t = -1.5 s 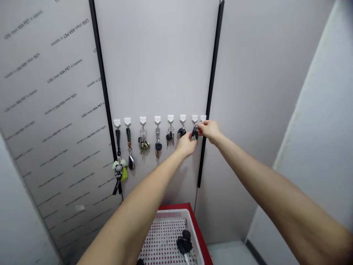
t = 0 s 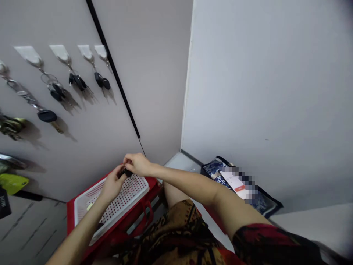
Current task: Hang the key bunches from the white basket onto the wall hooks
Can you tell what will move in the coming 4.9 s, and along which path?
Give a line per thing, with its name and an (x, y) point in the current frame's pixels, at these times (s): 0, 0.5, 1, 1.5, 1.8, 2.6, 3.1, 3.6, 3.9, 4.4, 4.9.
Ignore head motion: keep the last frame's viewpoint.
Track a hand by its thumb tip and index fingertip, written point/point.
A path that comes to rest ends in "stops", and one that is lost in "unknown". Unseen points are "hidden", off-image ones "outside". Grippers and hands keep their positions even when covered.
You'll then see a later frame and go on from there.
lanyard key bunch with green charm and yellow tag: (10, 184) (10, 184) (10, 184) (10, 184) (10, 184) outside outside (100, 208) (84, 223) (55, 230) (55, 230)
black fob on leather strap: (8, 161) (8, 161) (8, 161) (8, 161) (8, 161) outside outside (106, 194) (95, 196) (91, 200) (91, 200)
brass and silver key bunch: (11, 125) (11, 125) (11, 125) (11, 125) (11, 125) outside outside (102, 189) (114, 191) stops
black-headed keys on silver clip: (44, 114) (44, 114) (44, 114) (44, 114) (44, 114) (44, 114) (44, 114) (44, 114) (44, 114) (12, 91) (45, 97)
black keys on large ring: (56, 90) (56, 90) (56, 90) (56, 90) (56, 90) (56, 90) (56, 90) (56, 90) (56, 90) (47, 87) (54, 79)
black key bunch with long blade: (127, 172) (125, 110) (112, 76) (114, 80) stops
left hand: (129, 173)/(129, 165) (126, 119)/(119, 104) (113, 91)/(105, 74) (89, 152)/(88, 143) unknown
right hand: (126, 164)/(123, 163) (123, 97)/(116, 96) (107, 58)/(104, 60) (99, 143)/(94, 141) outside outside outside (94, 181)/(96, 187) (87, 153)/(88, 156) (28, 68)/(33, 74) (28, 55)/(38, 62)

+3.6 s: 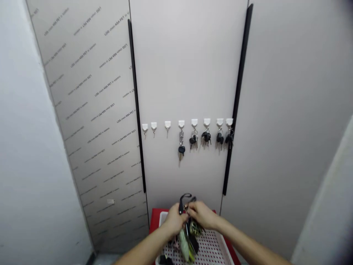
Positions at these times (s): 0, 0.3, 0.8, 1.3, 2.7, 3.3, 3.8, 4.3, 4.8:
lanyard key bunch with green charm and yellow tag: (186, 243) (177, 247) (182, 253) stops
black fob on leather strap: (190, 233) (185, 227) (186, 229) (186, 229) (186, 229) (186, 229) (186, 229) hidden hidden
brass and silver key bunch: (195, 227) (200, 242) stops
black-headed keys on silver clip: (181, 148) (181, 148) (182, 136) (195, 143) (204, 141) (210, 131) (195, 191) (185, 226) (182, 224)
black keys on large ring: (194, 140) (194, 140) (195, 137) (202, 135) (208, 143) (227, 128) (215, 201) hidden hidden
bunch of black keys with a silver key: (206, 138) (206, 138) hidden hidden (206, 133) (211, 121) (198, 190) (192, 228) (192, 228)
small black key bunch: (220, 138) (220, 138) (220, 138) (220, 138) (220, 138) (220, 138) (220, 138) (220, 138) (228, 133)
left hand: (187, 215)/(188, 209) (182, 205)/(182, 197) (185, 137)/(183, 138) (198, 143)/(196, 137) (209, 142)/(210, 140) (216, 131)/(216, 127) (199, 196)/(202, 192) (187, 240)/(190, 220) (175, 237)/(180, 223)
right hand: (189, 212)/(188, 219) (195, 186)/(192, 187) (200, 131)/(198, 132) (206, 127)/(206, 130) (213, 133)/(211, 140) (215, 119)/(219, 124) (208, 185)/(206, 191) (215, 174)/(211, 172) (228, 135)/(227, 134)

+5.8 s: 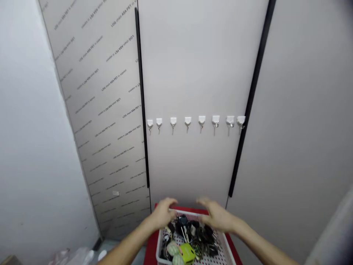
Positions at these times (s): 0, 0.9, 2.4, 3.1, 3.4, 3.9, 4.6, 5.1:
black-headed keys on silver clip: (183, 222) (183, 222) (181, 224) (190, 204) (188, 207) (180, 214) (150, 142) (149, 147)
left hand: (174, 211)/(178, 203) (187, 148)/(188, 140) (176, 228)/(183, 221) (187, 210)/(187, 206) (178, 209)/(180, 209) (178, 204)/(179, 203) (149, 145)/(150, 145) (148, 159)/(146, 152)

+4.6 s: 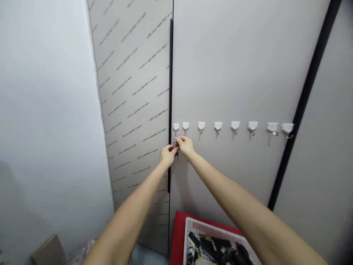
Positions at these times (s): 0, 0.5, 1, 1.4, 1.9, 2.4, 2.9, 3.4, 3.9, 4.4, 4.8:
lanyard key bunch with green charm and yellow tag: outside outside outside outside outside outside outside outside (238, 263) (226, 261) (216, 236)
black fob on leather strap: (212, 244) (212, 244) (212, 246) (216, 240) (214, 212) (188, 157) (183, 156) stops
left hand: (176, 149)/(177, 149) (175, 163)/(172, 156) (203, 251)/(210, 241) (205, 238)/(211, 235) (209, 203)/(212, 201) (187, 149)/(191, 152) (183, 163)/(182, 156) (203, 242)/(205, 238) (217, 243)/(218, 249) (218, 227)/(220, 223) (212, 206)/(207, 195)
right hand: (176, 139)/(175, 140) (179, 151)/(178, 149) (221, 251)/(214, 244) (226, 237)/(218, 232) (212, 190)/(207, 186) (185, 136)/(186, 133) (190, 176)/(188, 172) (209, 249)/(208, 251) (224, 209)/(222, 214) (226, 250)/(219, 242) (213, 218)/(210, 203)

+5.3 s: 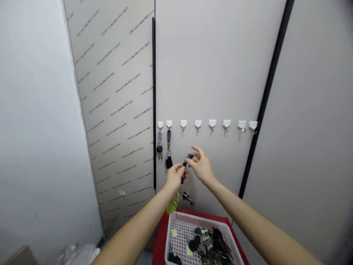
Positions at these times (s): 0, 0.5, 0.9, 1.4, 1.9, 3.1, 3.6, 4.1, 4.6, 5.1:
lanyard key bunch with green charm and yellow tag: (176, 198) (186, 164) (179, 168) stops
bunch of black keys with a silver key: hidden hidden (202, 236) (198, 237) (194, 228) (192, 207) (194, 195) (203, 146) (199, 137) (200, 133)
left hand: (185, 168)/(186, 168) (182, 137)/(184, 137) (182, 146)/(183, 144) (194, 239)/(196, 227) (190, 229)/(193, 221) (193, 202)/(194, 200) (195, 186)/(197, 184) (199, 154)/(200, 146) (199, 141)/(197, 134) (195, 136)/(197, 134)
right hand: (187, 160)/(189, 150) (183, 128)/(182, 125) (186, 139)/(183, 131) (206, 243)/(200, 233) (209, 246)/(200, 235) (197, 204)/(193, 197) (194, 192)/(192, 192) (202, 148)/(201, 147) (201, 136)/(201, 136) (201, 131)/(200, 132)

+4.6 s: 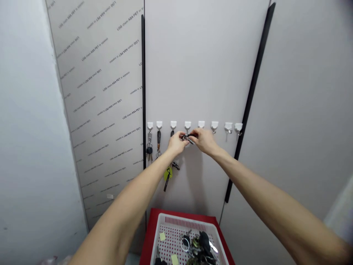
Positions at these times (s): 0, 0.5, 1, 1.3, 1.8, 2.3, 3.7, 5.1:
brass and silver key bunch: (194, 261) (194, 261) (194, 261) (194, 261) (195, 260) (188, 219) hidden hidden
left hand: (188, 142)/(186, 135) (184, 137)/(186, 135) (185, 163)/(185, 160) (189, 224)/(190, 217) (179, 240)/(181, 241) (190, 205)/(188, 205) (186, 208)/(187, 200) (192, 219)/(188, 214)
right hand: (190, 137)/(190, 137) (190, 133)/(189, 133) (191, 163)/(192, 164) (203, 230)/(201, 229) (191, 251)/(187, 244) (191, 209)/(191, 212) (219, 205)/(216, 205) outside

